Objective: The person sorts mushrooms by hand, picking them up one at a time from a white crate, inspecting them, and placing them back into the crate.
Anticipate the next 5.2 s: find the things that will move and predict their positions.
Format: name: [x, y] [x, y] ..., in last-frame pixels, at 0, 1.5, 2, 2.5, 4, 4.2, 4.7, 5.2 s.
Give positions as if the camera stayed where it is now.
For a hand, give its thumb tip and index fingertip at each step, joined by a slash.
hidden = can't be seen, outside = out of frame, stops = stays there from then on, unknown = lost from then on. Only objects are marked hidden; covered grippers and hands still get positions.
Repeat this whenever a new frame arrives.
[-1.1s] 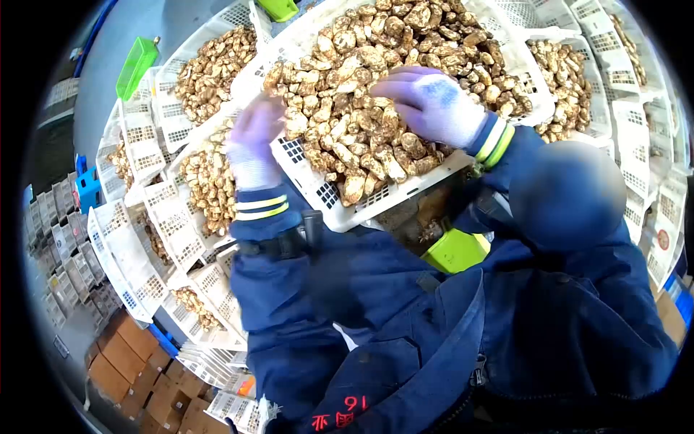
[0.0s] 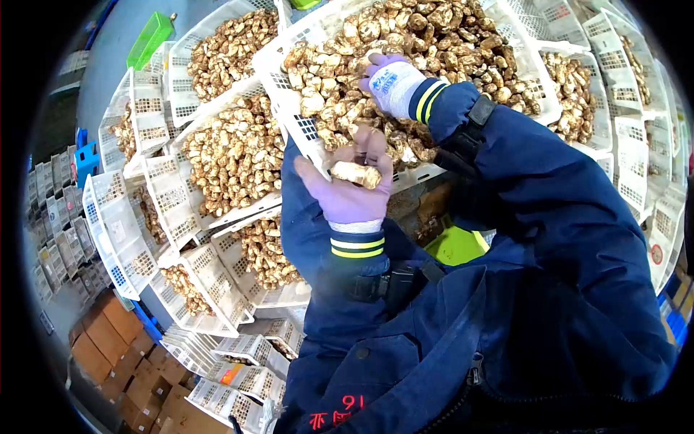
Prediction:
handful of brown-white mushrooms: [356, 174] [400, 171] [441, 202] [430, 189] [355, 140] [226, 69] hidden hidden
mottled tan mushroom: hidden hidden hidden hidden hidden hidden [427, 105] [420, 122]
left hand: [302, 157]/[349, 138] [380, 148]/[396, 128] [459, 201]/[470, 186] [446, 182]/[450, 173] [324, 117]/[347, 112] [197, 86]/[239, 70] [403, 131]/[419, 125] [420, 142]/[414, 132]
right hand: [379, 96]/[370, 85] [414, 97]/[405, 70] [435, 69]/[425, 52] [387, 110]/[380, 99] [459, 108]/[450, 86] [463, 88]/[448, 73] [440, 88]/[422, 72] [444, 127]/[421, 99]

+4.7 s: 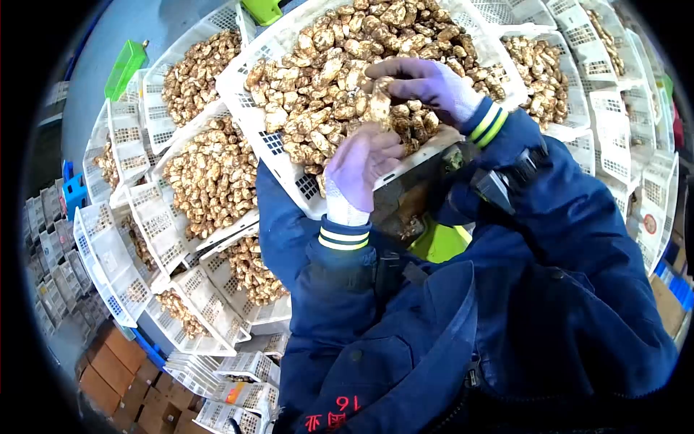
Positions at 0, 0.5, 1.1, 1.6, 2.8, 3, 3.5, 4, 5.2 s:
mottled tan mushroom: [378, 105] [374, 123] [377, 123] hidden hidden hidden hidden hidden hidden
small pale mushroom: hidden hidden hidden hidden [355, 80] [352, 128] [284, 156] [347, 173] [332, 162]
left hand: [357, 134]/[376, 126] [376, 143]/[370, 134] [376, 139]/[385, 138] [334, 129]/[348, 119] [326, 135]/[327, 119] [343, 133]/[343, 119] [260, 158]/[255, 134] [332, 132]/[329, 108] [330, 138]/[327, 125]
right hand: [388, 85]/[371, 73] [396, 125]/[372, 100] [393, 122]/[370, 103] [374, 79]/[362, 68] [364, 98]/[364, 87] [356, 138]/[365, 124] [338, 119]/[353, 108] [368, 132]/[351, 112] [376, 83]/[365, 71]

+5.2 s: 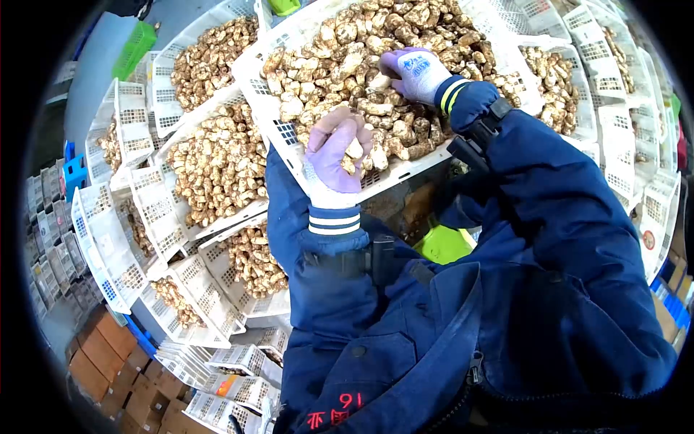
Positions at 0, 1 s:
small pale mushroom: [351, 155] [384, 161]
white-stemmed mushroom: [381, 80] [388, 111]
left hand: [351, 131]/[348, 118] [379, 126]/[378, 116]
right hand: [397, 81]/[386, 67] [400, 106]/[382, 85]

